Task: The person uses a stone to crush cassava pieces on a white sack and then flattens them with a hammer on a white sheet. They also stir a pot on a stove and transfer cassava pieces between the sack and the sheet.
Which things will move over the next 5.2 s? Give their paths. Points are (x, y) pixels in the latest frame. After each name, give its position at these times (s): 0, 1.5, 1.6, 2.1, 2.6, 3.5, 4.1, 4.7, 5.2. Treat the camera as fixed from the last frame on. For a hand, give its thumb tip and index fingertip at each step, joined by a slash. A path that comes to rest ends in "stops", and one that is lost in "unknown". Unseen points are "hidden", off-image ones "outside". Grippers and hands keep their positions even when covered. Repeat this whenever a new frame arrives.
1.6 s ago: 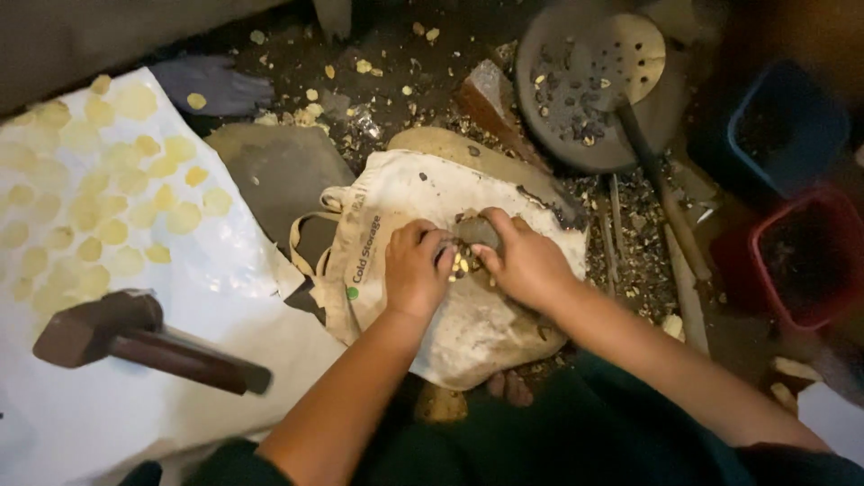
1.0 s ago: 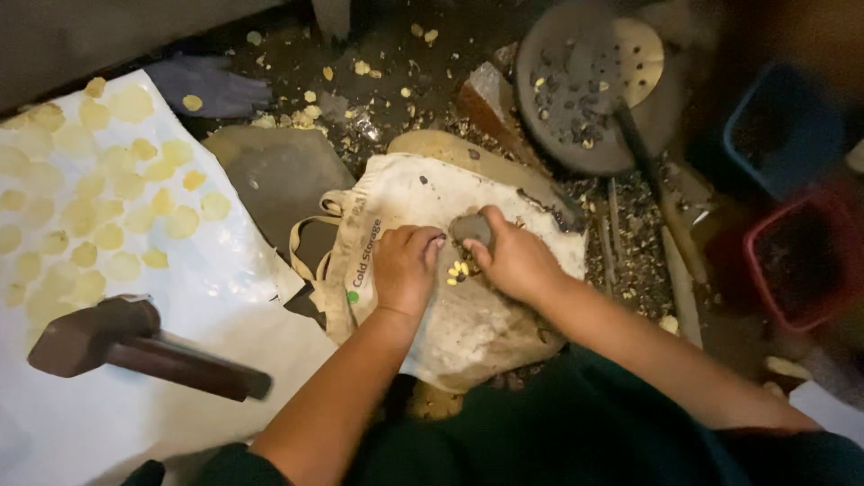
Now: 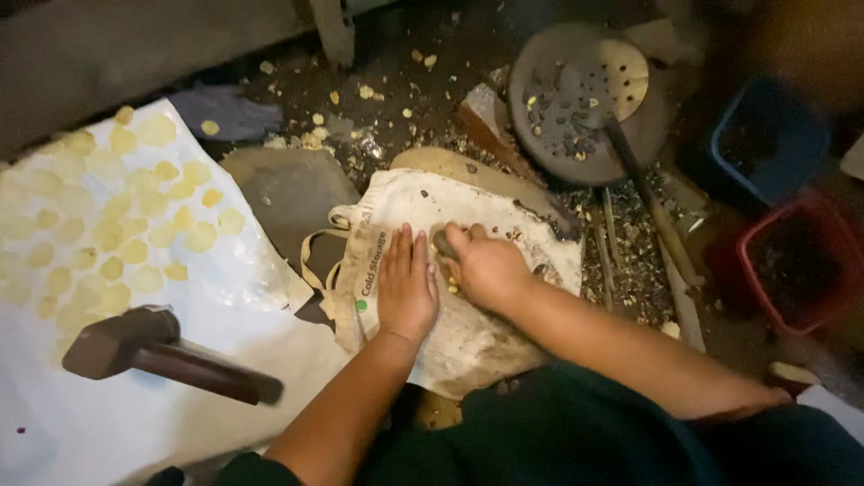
round grey stone: (447, 242) (541, 253) stops
hammer with brown handle: (162, 356) (162, 356) (162, 356) (162, 356) (162, 356) (145, 336) (292, 201) (242, 258) (268, 202)
handful of small yellow cassava pieces: (452, 283) (470, 284) (463, 274) (453, 251) (453, 276) hidden hidden hidden hidden
left hand: (431, 268)/(423, 235) (451, 298)/(450, 289) (447, 284)/(448, 279) (432, 257)/(435, 247) (443, 255)/(454, 259) (56, 307)/(73, 293) (238, 256)/(237, 251) (201, 286)/(197, 278) (206, 284)/(198, 275)
right hand: (451, 265)/(452, 233) (478, 290)/(468, 273) (474, 288)/(464, 274) (473, 271)/(468, 259) (475, 275)/(459, 261) (159, 365)/(190, 331) (269, 246)/(294, 247) (235, 276)/(266, 260) (251, 244)/(282, 240)

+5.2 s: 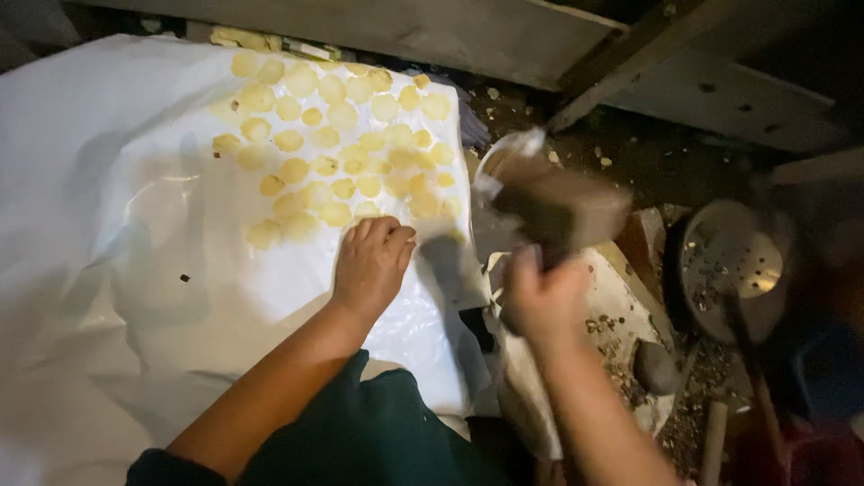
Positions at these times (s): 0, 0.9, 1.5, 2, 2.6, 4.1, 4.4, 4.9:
hammer with brown handle: (548, 227) (450, 239) (465, 241) (430, 270) (416, 248) (399, 206) (385, 235) (370, 207)
left hand: (410, 247)/(412, 237) (373, 262)/(373, 245) (390, 255)/(387, 248) (359, 255)/(352, 246) (346, 260)/(344, 253) (325, 258)/(330, 244) (315, 253)/(312, 233) (287, 281)/(283, 270)
right hand: (511, 249)/(525, 257) (435, 260)/(462, 254) (443, 254)/(464, 250) (419, 280)/(446, 268) (402, 259)/(429, 252) (386, 238)/(416, 235) (377, 265)/(394, 250) (352, 243)/(388, 231)

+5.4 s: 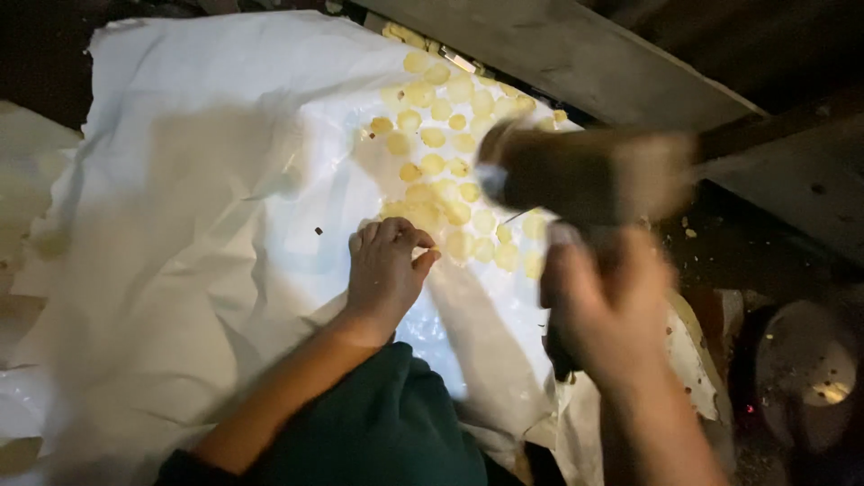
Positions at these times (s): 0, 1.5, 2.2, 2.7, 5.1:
hammer with brown handle: (583, 209) (638, 209) (445, 231) (466, 343) (507, 311)
long-handled perforated metal skimmer: (806, 432) (806, 432) (806, 432) (806, 432) outside
left hand: (431, 256)/(424, 247) (394, 251)/(384, 208) (347, 241)/(346, 219) (386, 254)/(367, 211) unknown
right hand: (553, 234)/(555, 251) (553, 242)/(558, 256) (425, 261)/(457, 251) (462, 363)/(489, 342) outside

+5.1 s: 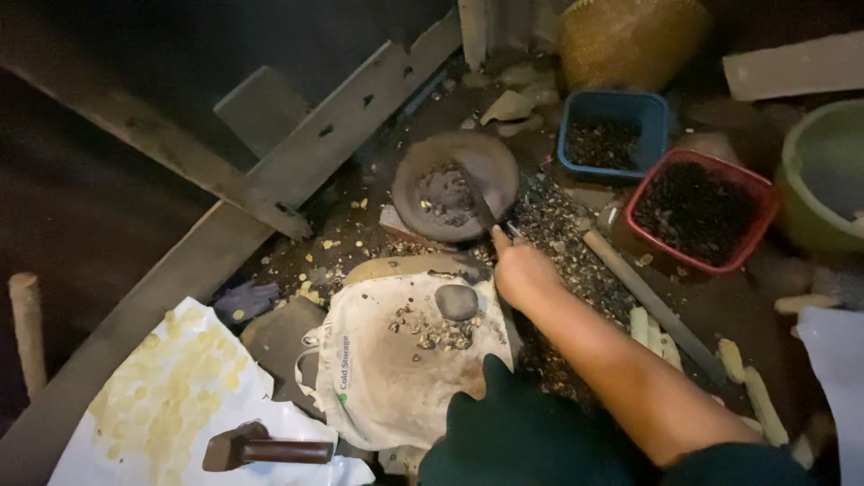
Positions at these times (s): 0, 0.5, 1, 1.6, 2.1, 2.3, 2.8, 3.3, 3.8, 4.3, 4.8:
long-handled perforated metal skimmer: (482, 209) (479, 224) (487, 204) (479, 204) (468, 223) (469, 215) (463, 226) (468, 199) (452, 216) (455, 218) (456, 223)
right hand: (506, 261)/(499, 232) (499, 251)/(501, 263) (514, 247)/(503, 211) (516, 257)/(515, 233) (518, 254)/(515, 244) (520, 253)/(521, 239) (516, 248)/(516, 234) (515, 222)/(517, 209) (504, 231)/(502, 222) (507, 237)/(510, 224) (514, 242)/(518, 232)

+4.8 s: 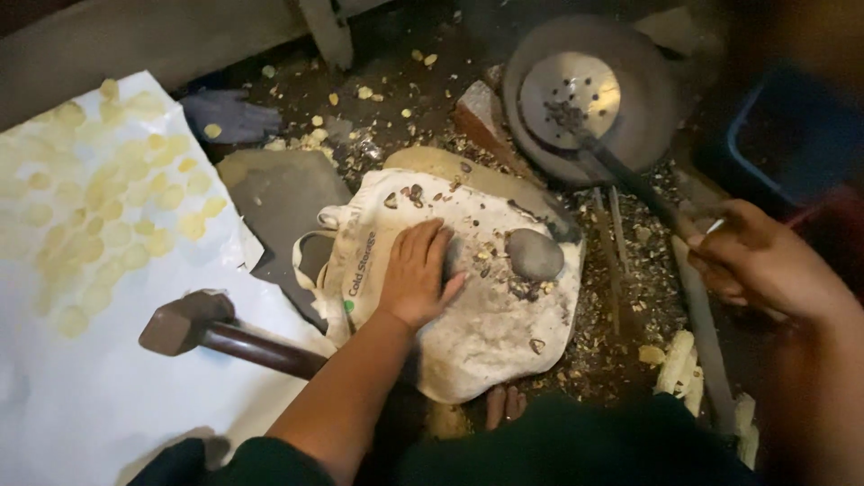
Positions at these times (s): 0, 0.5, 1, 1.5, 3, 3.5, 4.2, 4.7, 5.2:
round grey stone: (535, 254) (535, 254) (535, 254) (512, 242) (455, 241) (468, 242) (470, 247) (460, 229) (478, 240)
long-handled perforated metal skimmer: (622, 171) (583, 233) (591, 153) (570, 151) stops
scoop of dark-shelled roasted pieces: (564, 115) (493, 190) (454, 254) hidden hidden (411, 274) stops
left hand: (466, 273)/(449, 230) (481, 265)/(427, 202) (465, 265)/(455, 247) (448, 267)/(449, 252) (436, 271)/(440, 252) (443, 270)/(431, 242) (449, 262)/(443, 248) (430, 266)/(432, 247) (444, 262)/(441, 249)
right hand: (694, 238)/(704, 227) (706, 342)/(694, 291) (622, 220)/(637, 195) (511, 265)/(517, 222) (462, 259)/(464, 231) (469, 264)/(472, 226) (472, 273)/(476, 238) (458, 252)/(464, 221) (475, 265)/(482, 227)

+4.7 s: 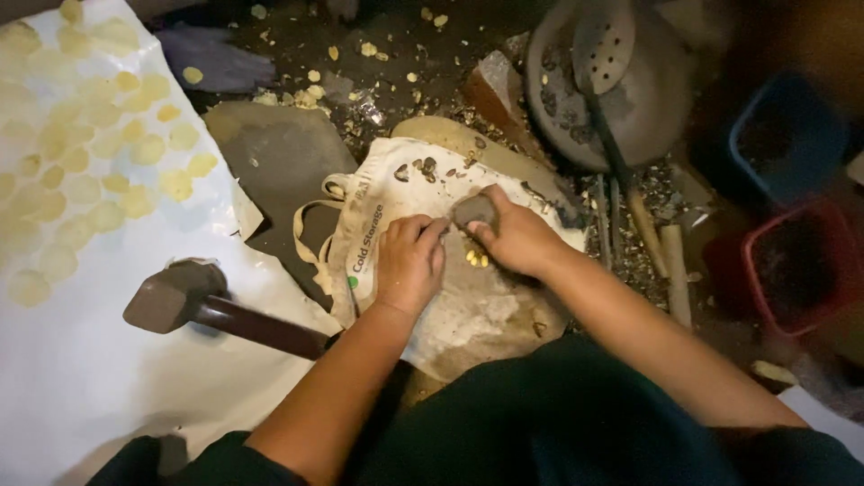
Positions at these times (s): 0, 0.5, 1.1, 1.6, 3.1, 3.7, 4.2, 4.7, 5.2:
round grey stone: (474, 213) (494, 226) (471, 235) (467, 216) (461, 224) (457, 227) (446, 208) (439, 224) (530, 240)
left hand: (439, 249)/(442, 230) (453, 247)/(451, 232) (440, 240)/(443, 230) (431, 251)/(438, 235) (437, 245)/(432, 224) (430, 245)/(417, 209) (417, 256)/(406, 218) (417, 263)/(413, 220) (415, 260)/(417, 217)
right hand: (472, 237)/(479, 206) (491, 251)/(500, 212) (478, 255)/(479, 223) (467, 241)/(470, 204) (466, 249)/(468, 208) (461, 252)/(466, 217) (445, 233)/(448, 196) (446, 253)/(446, 212) (498, 276)/(494, 255)

